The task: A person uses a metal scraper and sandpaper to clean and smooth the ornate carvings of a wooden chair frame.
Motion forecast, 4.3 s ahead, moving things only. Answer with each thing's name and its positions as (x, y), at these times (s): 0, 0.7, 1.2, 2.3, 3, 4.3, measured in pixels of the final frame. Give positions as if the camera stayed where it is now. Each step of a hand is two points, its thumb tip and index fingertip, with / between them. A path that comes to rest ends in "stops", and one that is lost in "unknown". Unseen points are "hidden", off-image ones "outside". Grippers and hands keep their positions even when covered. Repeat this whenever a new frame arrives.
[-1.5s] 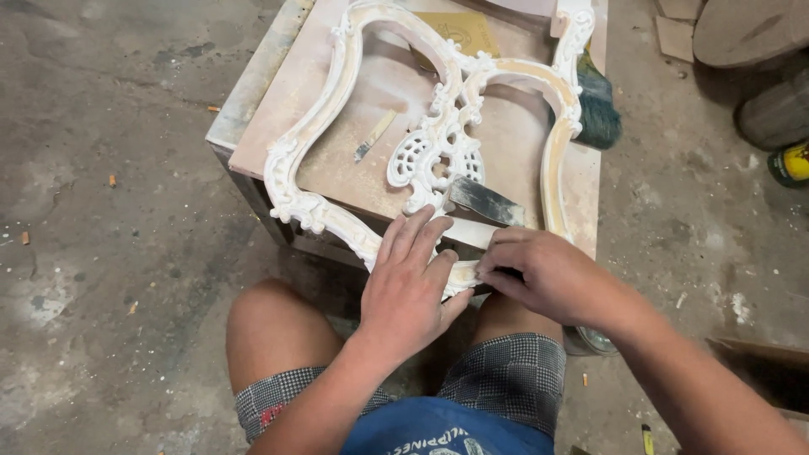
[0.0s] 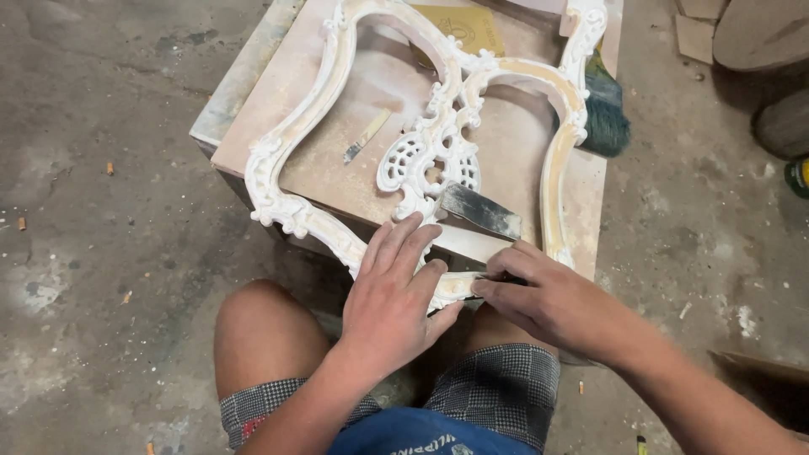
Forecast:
left hand: (459, 300)/(441, 269) (465, 298)/(439, 271) (466, 294)/(440, 269) (465, 294)/(440, 267) (464, 295)/(438, 268) (238, 397)/(203, 384)
right hand: (486, 300)/(477, 297) (502, 311)/(483, 290) (482, 302)/(468, 288) (507, 309)/(490, 289) (488, 309)/(480, 289) (454, 287)/(451, 293)

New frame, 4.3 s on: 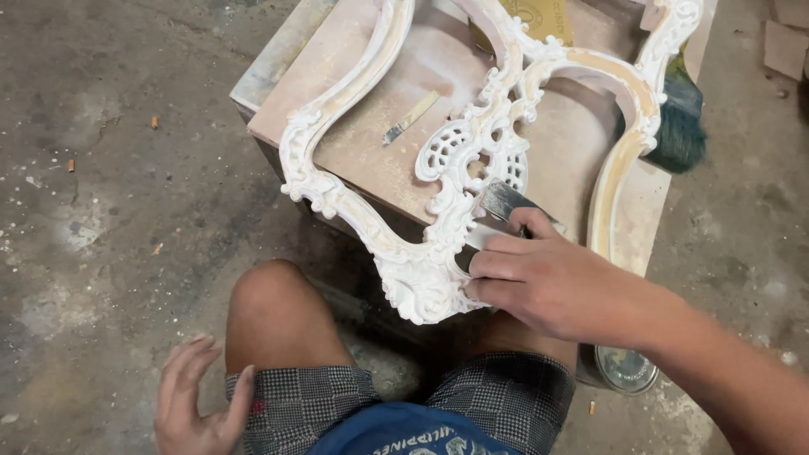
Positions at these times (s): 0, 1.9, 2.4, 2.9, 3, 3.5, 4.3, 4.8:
folded dark sandpaper strip: hidden hidden hidden (468, 422) (464, 414) (523, 386) (548, 417) (535, 409)
right hand: (485, 294)/(480, 298) (475, 300)/(472, 303) (499, 290)/(482, 278) (487, 420)/(480, 418) (475, 426)/(467, 417) (546, 377)/(543, 382) (543, 447)/(551, 438) (514, 419)/(525, 396)

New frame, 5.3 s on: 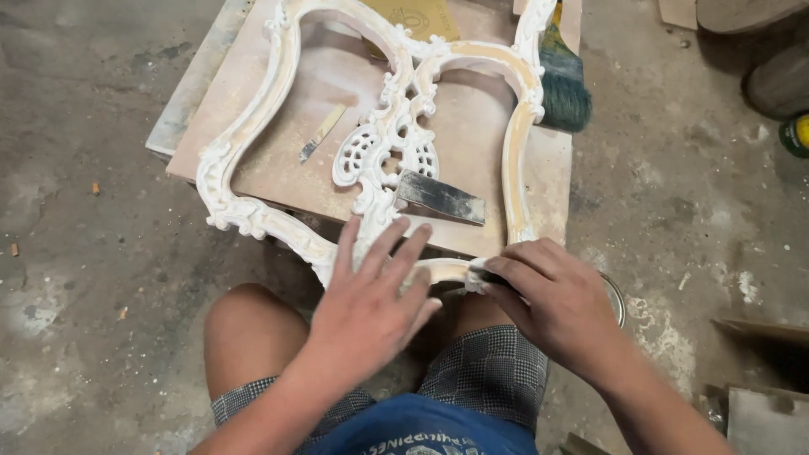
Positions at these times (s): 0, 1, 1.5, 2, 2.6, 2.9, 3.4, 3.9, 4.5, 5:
folded dark sandpaper strip: (490, 276) (488, 274) (480, 271) (484, 274) (479, 272) (479, 275) (476, 269) (478, 268) (466, 263) (470, 270)
left hand: (442, 300)/(426, 274) (422, 289)/(409, 256) stops
right hand: (482, 288)/(488, 266) (492, 273)/(471, 263) (475, 275)/(467, 262) (478, 277)/(468, 269) (470, 282)/(468, 269) (475, 280)/(470, 272) (472, 275)/(461, 268) (463, 280)/(454, 271) (447, 276)/(455, 275) (466, 281)/(464, 277)

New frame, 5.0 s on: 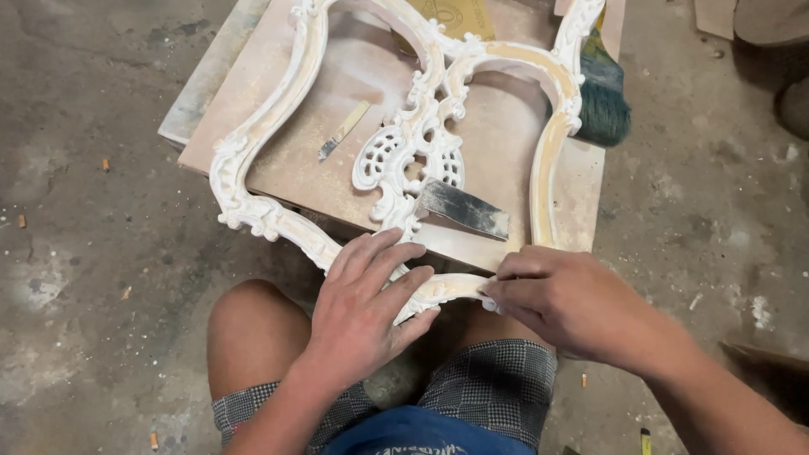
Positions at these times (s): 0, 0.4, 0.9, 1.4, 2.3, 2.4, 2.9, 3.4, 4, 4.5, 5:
folded dark sandpaper strip: (490, 291) (480, 291) (493, 297) (485, 291) (489, 299) (490, 300) (507, 308) (526, 315) (495, 288) (512, 287) (578, 319)
left hand: (440, 304)/(427, 272) (439, 303)/(427, 273) (441, 303)/(426, 273) (440, 303)/(427, 273) (438, 304)/(424, 275) (438, 305)/(425, 276) (437, 315)/(447, 281) (445, 308)/(449, 282) (447, 302)/(438, 271) (446, 302)/(436, 267) (527, 339)/(522, 273)
right hand: (485, 303)/(483, 297) (467, 298)/(467, 295) (480, 304)/(478, 303) (491, 305)/(484, 292) (478, 300)/(483, 307) (483, 302)/(492, 310) (495, 311)/(507, 318) (502, 314)/(488, 297) (476, 320)/(467, 292) (490, 312)/(476, 292) (574, 317)/(580, 280)

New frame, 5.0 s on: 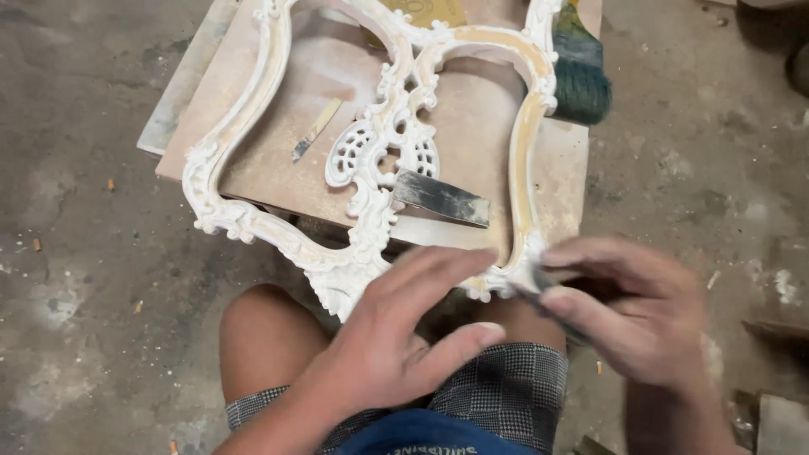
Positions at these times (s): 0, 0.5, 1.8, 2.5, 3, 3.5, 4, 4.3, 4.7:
folded dark sandpaper strip: (551, 301) (502, 302) hidden (367, 250) (381, 247) (393, 247) (391, 256) (387, 261) (387, 264)
left hand: (493, 323)/(487, 257) (507, 304)/(485, 260) (465, 290)/(454, 294) (452, 290)/(448, 283) (473, 284)/(450, 300) (476, 293)/(454, 305) (477, 293)/(461, 302) (465, 299)/(460, 304) (474, 297)/(464, 304)
right hand: (547, 299)/(551, 260) (543, 269)/(542, 233) (495, 200)/(504, 180) (491, 200)/(500, 177) (490, 203)/(502, 180) (491, 203)/(503, 179) (488, 205)/(500, 182) (490, 206)/(500, 181) (498, 209)/(504, 187)

